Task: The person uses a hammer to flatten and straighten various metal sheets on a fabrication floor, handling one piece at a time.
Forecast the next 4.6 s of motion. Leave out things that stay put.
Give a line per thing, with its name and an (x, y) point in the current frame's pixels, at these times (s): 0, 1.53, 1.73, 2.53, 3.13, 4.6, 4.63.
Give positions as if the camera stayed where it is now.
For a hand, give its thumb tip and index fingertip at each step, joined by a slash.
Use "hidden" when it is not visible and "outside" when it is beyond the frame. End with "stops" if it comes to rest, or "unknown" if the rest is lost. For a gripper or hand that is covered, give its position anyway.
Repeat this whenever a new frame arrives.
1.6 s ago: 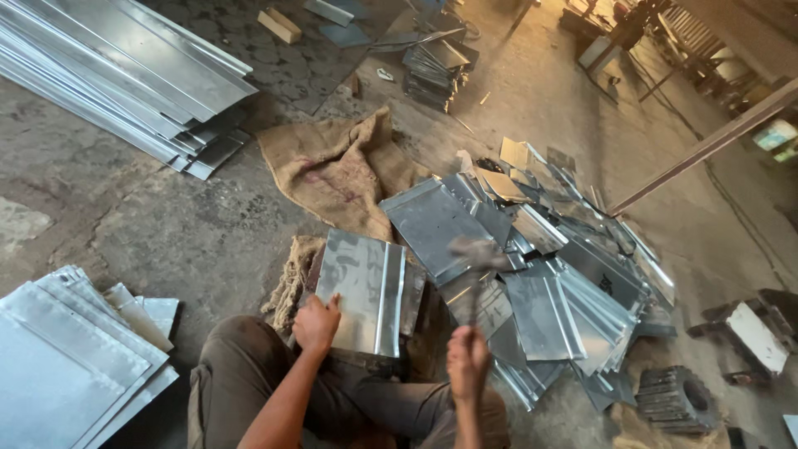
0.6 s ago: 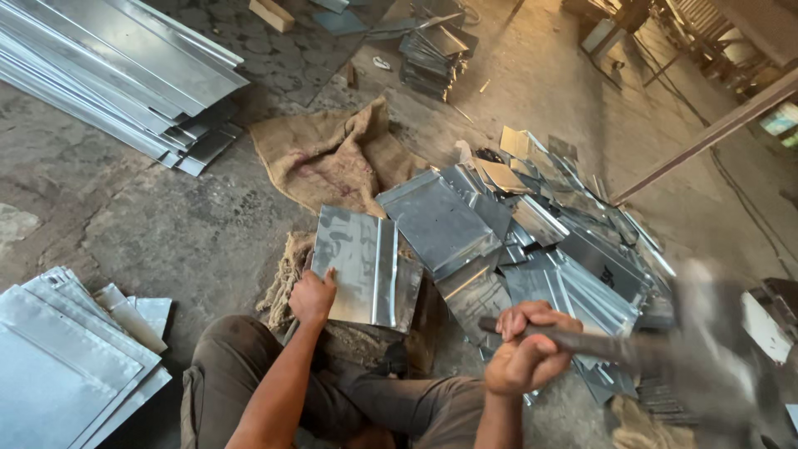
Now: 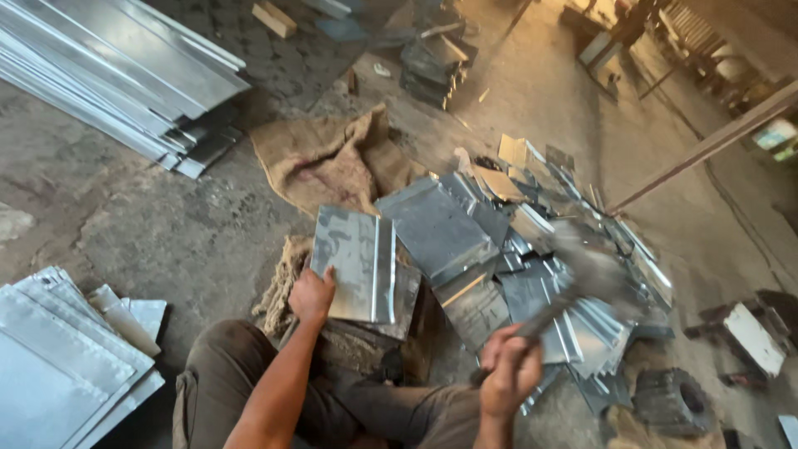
ball-peen hammer: (555, 306) (606, 355) (441, 327) (410, 334) (418, 333) (435, 302) (419, 307)
left hand: (330, 267)/(312, 279) (326, 262)/(307, 276) (326, 263)/(306, 278) (324, 262)/(305, 279) (321, 267)/(302, 283) (321, 279)/(301, 294) (321, 279)/(301, 295)
right hand: (512, 340)/(499, 333) (539, 356)/(536, 336) (438, 344)/(434, 340) (417, 347)/(416, 352) (411, 357)/(429, 333) (422, 334)/(439, 312) (416, 333)/(431, 311)

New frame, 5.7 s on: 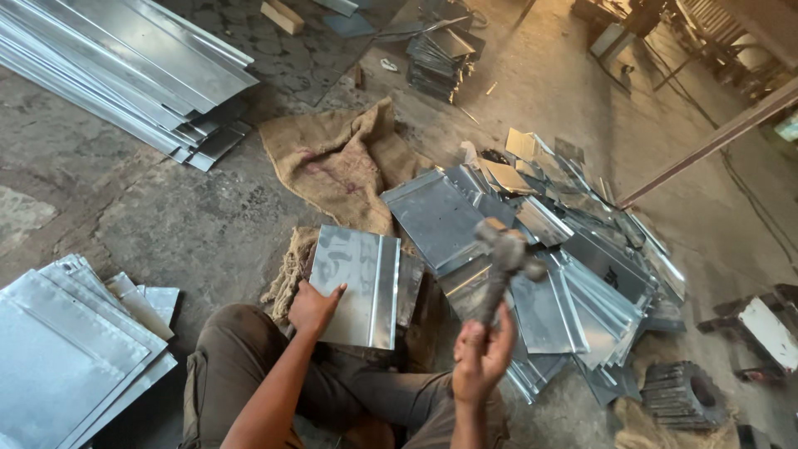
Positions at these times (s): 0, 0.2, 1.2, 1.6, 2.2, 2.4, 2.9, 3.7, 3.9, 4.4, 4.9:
ridged metal sheet: (355, 286) (354, 287) (352, 307) (354, 313) (353, 320) (351, 319) (355, 325) (356, 330) (354, 325) stops
ball-peen hammer: (494, 291) (496, 291) (441, 296) (412, 315) (423, 297) (442, 294) (421, 306) (458, 284) (472, 282) (471, 273) (459, 280)
left hand: (344, 286)/(309, 292) (343, 287)/(310, 293) (342, 309)/(311, 317) (342, 315)/(311, 325) (341, 319)/(309, 327) stops
right hand: (475, 325)/(500, 301) (463, 322)/(491, 303) (438, 325)/(452, 303) (424, 326)/(439, 305) (427, 318)/(443, 298) (439, 322)/(457, 301) (422, 323)/(435, 304) (440, 315)/(463, 297) (445, 291)/(454, 275) (463, 298)/(466, 287) (449, 305)/(448, 304)

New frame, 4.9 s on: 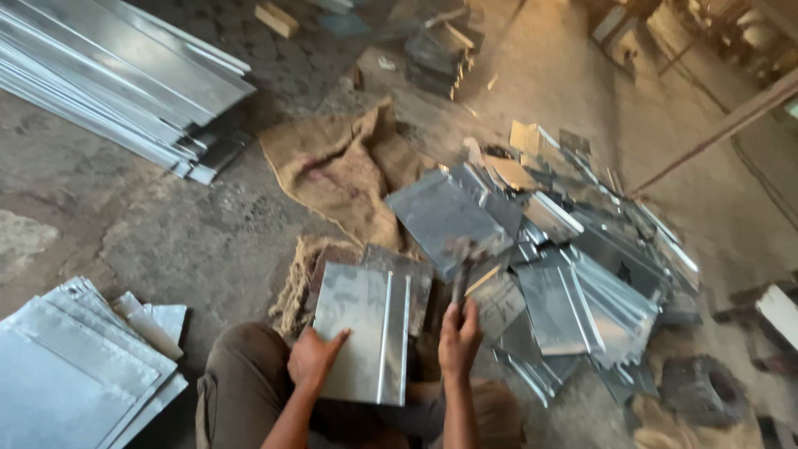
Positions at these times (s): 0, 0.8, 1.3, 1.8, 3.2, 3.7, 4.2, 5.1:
ridged metal sheet: (362, 333) (362, 336) (359, 330) (359, 328) (358, 306) (361, 308) stops
ball-peen hammer: (460, 282) (438, 291) (471, 302) (451, 296) (455, 300) (422, 298) (438, 299) (462, 306)
left hand: (349, 333)/(318, 343) (349, 335)/(320, 347) (347, 328)/(319, 342) (346, 326)/(319, 341) (361, 298)/(330, 281) (381, 289)/(376, 266) stops
right hand: (452, 308)/(451, 307) (430, 314)/(443, 295) (450, 319)/(463, 305) (441, 320)/(450, 301) (450, 323)/(461, 304) (423, 317)/(434, 299) (431, 322)/(442, 302) (456, 332)/(473, 311)

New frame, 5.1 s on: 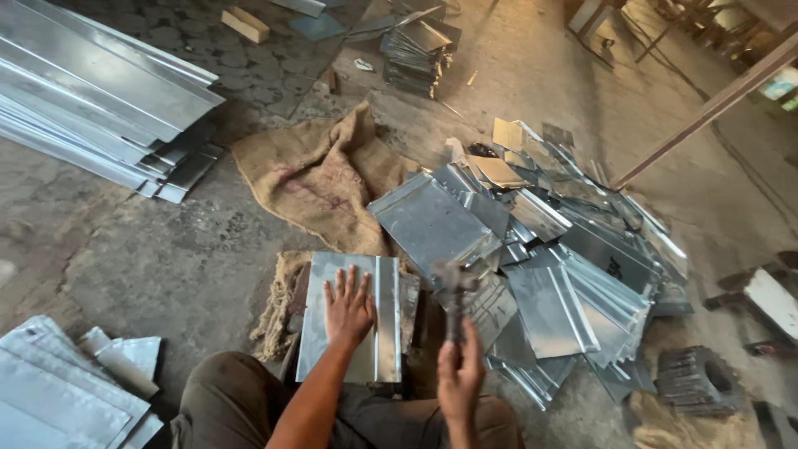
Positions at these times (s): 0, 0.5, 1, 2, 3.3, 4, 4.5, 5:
ridged metal sheet: (352, 317) (351, 308) (352, 302) (353, 288) (350, 283) (351, 272) stops
ball-peen hammer: (454, 314) (410, 319) (408, 315) (459, 308) (417, 331) (437, 308) (418, 325) (419, 328)
left hand: (369, 296)/(364, 272) (371, 305)/(366, 279) (369, 297)/(364, 272) (371, 292)/(359, 269) (367, 292)/(357, 267) (369, 282)/(354, 258) (371, 288)/(359, 262) (371, 290)/(358, 265)
right hand: (448, 343)/(466, 319) (417, 333)/(431, 312) (412, 336)/(425, 310) (438, 338)/(458, 314) (419, 342)/(428, 318) (436, 343)/(447, 317) (425, 341)/(434, 318) (421, 342)/(430, 332)

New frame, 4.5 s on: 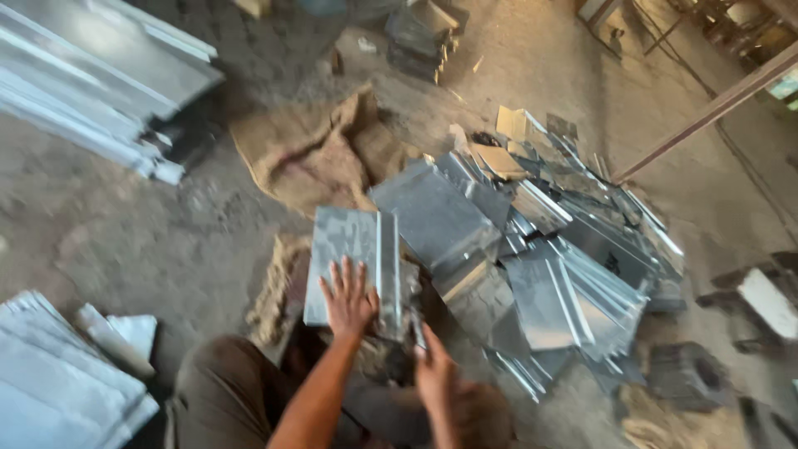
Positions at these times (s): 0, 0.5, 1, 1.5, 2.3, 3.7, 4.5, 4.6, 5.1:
ridged metal sheet: (353, 269) (353, 271) (349, 265) (349, 266) (349, 263) (353, 271) (354, 273) (355, 274) (345, 348)
ball-peen hammer: (418, 328) (418, 331) (488, 331) (475, 324) (421, 340) (413, 342) (418, 340) (420, 341) (426, 345)
left hand: (371, 290)/(360, 264) (372, 292)/(359, 267) (369, 285)/(356, 260) (368, 284)/(354, 260) (369, 282)/(356, 256) (366, 291)/(357, 267) (358, 300)/(306, 264) (352, 298)/(302, 266) (328, 359)/(288, 338)
right hand: (423, 344)/(433, 322) (420, 346)/(429, 335) (470, 337)/(466, 322) (454, 343)/(457, 333) (419, 358)/(435, 339) (407, 360)/(417, 340) (414, 359)/(424, 337) (415, 359)/(426, 337) (421, 358)/(435, 335)

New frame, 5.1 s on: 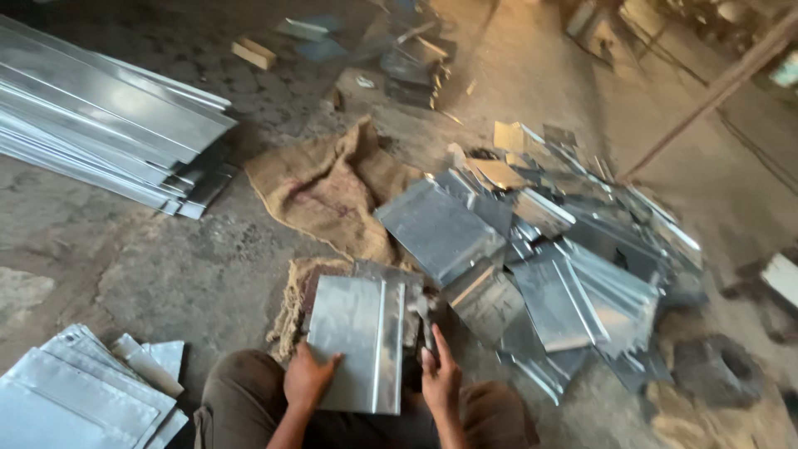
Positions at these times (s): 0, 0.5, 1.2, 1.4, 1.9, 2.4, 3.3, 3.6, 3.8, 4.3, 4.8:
ridged metal sheet: (355, 344) (355, 342) (355, 340) (355, 343) (357, 350) (355, 347) (388, 335) (388, 279) (415, 289) (374, 320) (359, 315)
ball-peen hammer: (428, 332) (447, 298) (416, 325) (441, 312) (424, 305) (420, 315) (446, 354) (441, 351) (448, 347) (452, 352) (460, 341)
left hand: (340, 355)/(302, 340) (333, 349)/(311, 353) (333, 347)/(311, 351) (333, 351)/(311, 351) (334, 355)/(312, 355) (333, 353)/(312, 354) (359, 342)/(356, 357) (355, 304)/(350, 309) (371, 314)/(373, 309) (314, 326)/(316, 302) (336, 330)/(316, 329)
right hand: (424, 344)/(435, 322) (437, 318)/(452, 293) (417, 338)/(424, 314) (436, 333)/(448, 310) (420, 325)/(430, 303) (418, 332)/(423, 306) (432, 362)/(445, 346) (439, 362)/(443, 349) (446, 360)/(446, 351) (444, 358)/(444, 356) (446, 353)/(471, 326)

